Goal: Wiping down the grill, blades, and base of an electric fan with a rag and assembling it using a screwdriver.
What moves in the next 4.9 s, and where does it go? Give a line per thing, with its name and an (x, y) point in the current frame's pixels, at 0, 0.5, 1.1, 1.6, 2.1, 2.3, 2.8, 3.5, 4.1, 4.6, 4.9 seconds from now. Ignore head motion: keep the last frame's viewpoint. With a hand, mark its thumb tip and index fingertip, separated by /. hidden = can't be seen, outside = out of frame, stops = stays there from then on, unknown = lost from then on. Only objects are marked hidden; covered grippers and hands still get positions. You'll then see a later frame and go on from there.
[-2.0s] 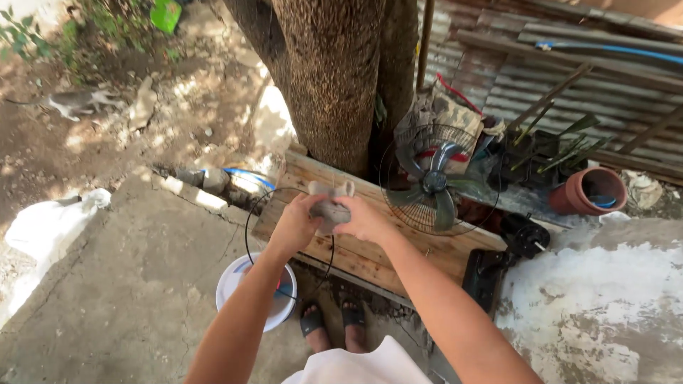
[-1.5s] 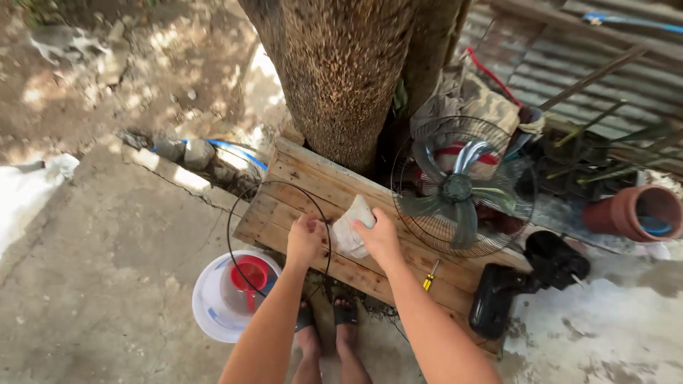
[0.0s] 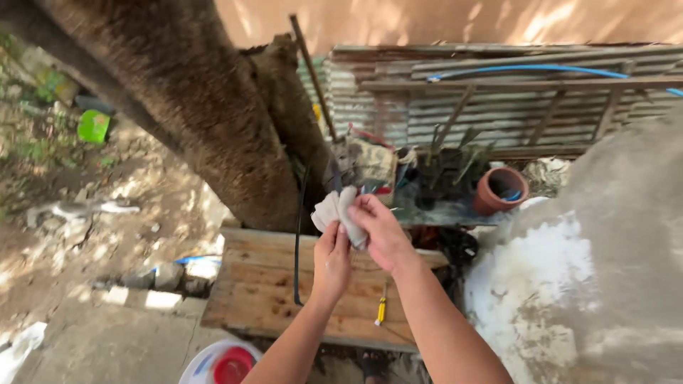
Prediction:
gray cloth rag: (340, 214) (397, 180) (391, 172) (382, 149) (332, 167) (335, 168) (342, 169) (353, 157) (362, 162) (360, 200) (377, 206)
black fan grill rim ring: (318, 229) (457, 174) (504, 140) (453, 139) (365, 172) (357, 159) (363, 171) (387, 152) (412, 179) (405, 163) (404, 140)
left hand: (343, 227)/(351, 230) (395, 221)/(391, 235) (402, 191)/(396, 197) (369, 210)/(365, 210) (336, 217)/(330, 219) (337, 233)/(331, 235) (338, 237)/(335, 238) (342, 244)/(336, 242) (353, 245)/(349, 248) (341, 158)/(349, 164) (341, 163)/(349, 172)
right hand: (358, 204)/(354, 204) (409, 164)/(418, 152) (402, 159)/(414, 149) (396, 125)/(405, 118) (336, 147)/(348, 134) (341, 151)/(353, 140) (348, 148)/(362, 141) (360, 139)/(373, 134) (370, 146)/(382, 139) (359, 201)/(363, 187) (382, 194)/(385, 191)

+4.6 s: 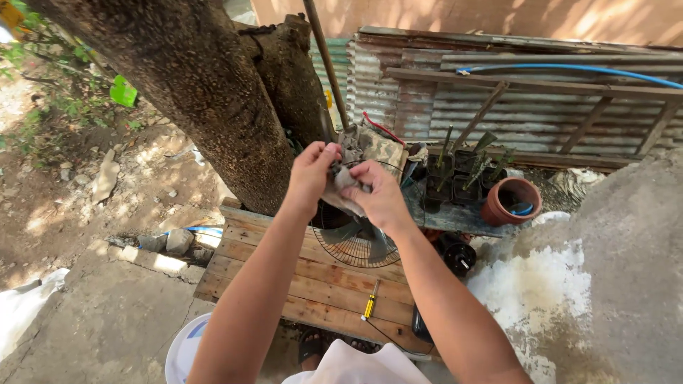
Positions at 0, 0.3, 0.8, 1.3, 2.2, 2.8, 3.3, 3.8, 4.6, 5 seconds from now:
gray cloth rag: (345, 189) (366, 196) (353, 170) (346, 163) (344, 165) (347, 152) (355, 139) (343, 163) stops
black fan grill rim ring: (335, 165) (327, 145) (370, 135) (359, 120) (350, 135) (353, 128) (340, 140) (347, 127) (340, 133) (332, 139)
left hand: (331, 145)/(339, 151) (329, 151)/(336, 160) (350, 191)/(353, 201) (348, 201)/(349, 207) (345, 198)/(340, 204) (344, 197)/(342, 190) (335, 242)/(330, 242) (346, 213)/(339, 206) (343, 197)/(340, 190) (343, 201)/(340, 203)
right hand: (344, 190)/(349, 176) (371, 185)/(375, 182) (353, 160)/(370, 141) (353, 150)/(372, 134) (342, 155)/(365, 136) (351, 135)/(375, 117) (359, 117)/(380, 103) (349, 143)/(368, 129) (337, 149)/(350, 130) (337, 148)/(354, 130)

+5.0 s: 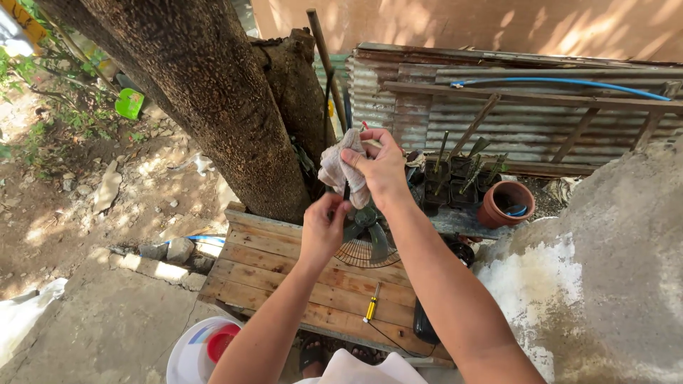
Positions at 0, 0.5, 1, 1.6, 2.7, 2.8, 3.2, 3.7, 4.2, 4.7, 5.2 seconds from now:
gray cloth rag: (345, 167) (345, 158) (355, 152) (359, 197) (428, 195) (415, 195) (419, 194) (406, 216) (411, 215) (377, 188) (379, 187)
black fan grill rim ring: (338, 144) (341, 130) (344, 143) (351, 156) (319, 180) (330, 183) (313, 187) (342, 171) (431, 172) (398, 150) (398, 106)
left hand: (347, 203)/(344, 205) (347, 209)/(342, 207) (344, 218)/(339, 216) (340, 157)/(344, 153) (392, 196)/(403, 207) (390, 195)/(402, 202) (386, 192)/(400, 197) (346, 158)/(366, 171) (340, 167)/(342, 200) (369, 189)/(373, 217) (346, 145)/(346, 128)
right hand: (344, 151)/(359, 137) (345, 141)/(360, 123) (354, 133)/(373, 112) (361, 194)/(365, 180) (448, 197)/(448, 190) (438, 207)/(438, 192) (417, 206)/(426, 197) (423, 200)/(419, 197) (451, 196)/(431, 189) (405, 156)/(381, 154) (358, 200)/(364, 196)

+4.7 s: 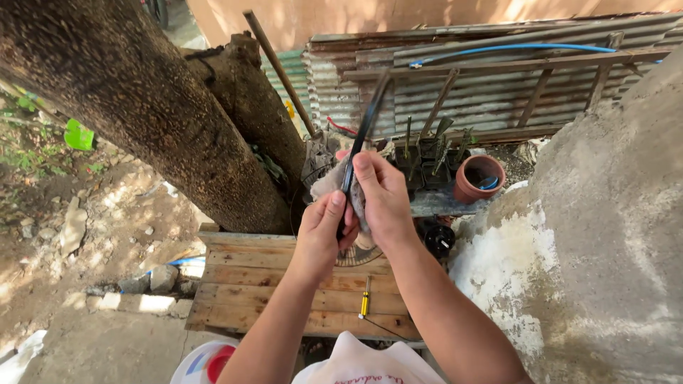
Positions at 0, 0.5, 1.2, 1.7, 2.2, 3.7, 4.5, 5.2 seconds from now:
gray cloth rag: (344, 192) (344, 192) (344, 191) (273, 186) (287, 188) (330, 279) (318, 219) (324, 220)
black fan grill rim ring: (360, 149) (352, 102) (363, 119) (399, 149) (432, 171) (340, 181) (283, 146) (329, 148)
left hand: (337, 193)/(346, 221) (306, 151)/(303, 132) (271, 168)/(291, 164) (304, 197)/(313, 186) (288, 209)/(304, 229) (238, 154)/(256, 161) (314, 218)/(317, 210) (330, 251)/(331, 249)
right hand: (366, 156)/(343, 156) (328, 206)/(333, 201) (364, 152)/(358, 152) (284, 183)/(289, 160) (297, 150)/(305, 140) (317, 269)/(308, 276) (352, 177)/(338, 168) (348, 173)/(339, 166)

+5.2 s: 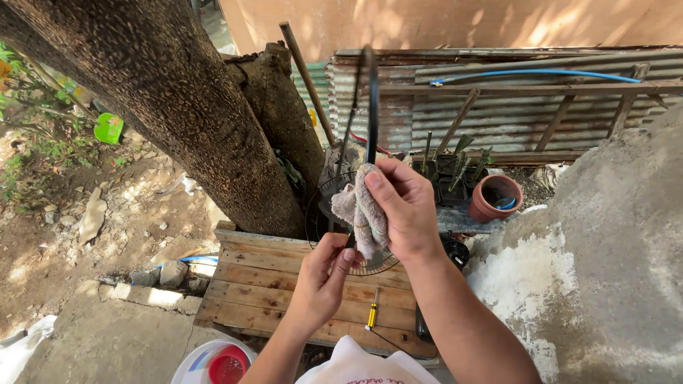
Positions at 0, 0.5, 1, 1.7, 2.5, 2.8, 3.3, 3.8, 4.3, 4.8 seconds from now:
gray cloth rag: (362, 211) (385, 244) (368, 256) (264, 290) (217, 334) (231, 355) stops
black fan grill rim ring: (357, 149) (341, 180) (436, 196) (110, 350) (27, 323) (81, 295) (312, 238) (367, 266) (391, 264) (406, 256)
left hand: (351, 250)/(352, 249) (276, 209)/(294, 242) (267, 258)/(288, 290) outside (24, 378)/(46, 382) (74, 352)/(97, 363) (159, 301)/(192, 316) (326, 254)/(298, 212) (411, 267)/(405, 250) (419, 273)/(420, 257)
right hand: (376, 174)/(367, 167) (402, 200)/(391, 201) (399, 212)/(368, 232) (199, 348)/(181, 318) (165, 367)/(149, 354) (233, 322)/(230, 312) (419, 225)/(438, 220) (432, 248)/(417, 236) (446, 264)/(439, 251) (424, 270)/(431, 253)

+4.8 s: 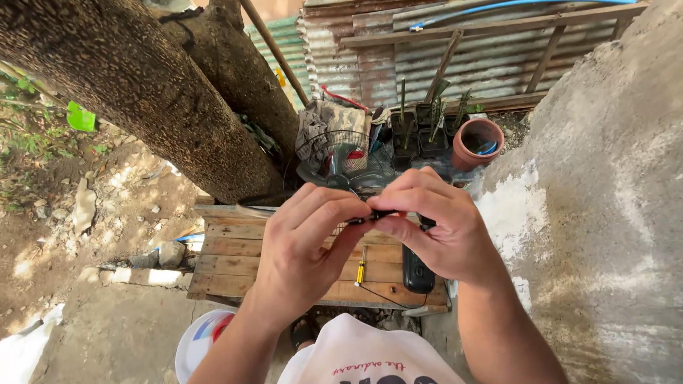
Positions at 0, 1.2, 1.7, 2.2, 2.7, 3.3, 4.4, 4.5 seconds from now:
black fan grill rim ring: (352, 211) (326, 209) (318, 231) (309, 245) (316, 232) (317, 231) (280, 243) (279, 249)
yellow-handled screwdriver: (361, 270) (361, 270) (361, 270) (361, 270) (361, 270) (385, 264) (363, 234) (362, 230)
left hand: (368, 227)/(362, 210) (348, 243)/(346, 233) (338, 228)/(333, 212) (330, 234)/(327, 230) (342, 232)/(341, 228) (344, 231)/(343, 228) (313, 249)/(296, 239) (312, 246)/(297, 234)
right hand: (374, 224)/(379, 206) (381, 236)/(384, 224) (349, 220)/(348, 198) (369, 237)/(366, 240) (363, 277)/(373, 275) (383, 284)/(388, 286) (387, 234)/(391, 219) (388, 234)/(390, 219)

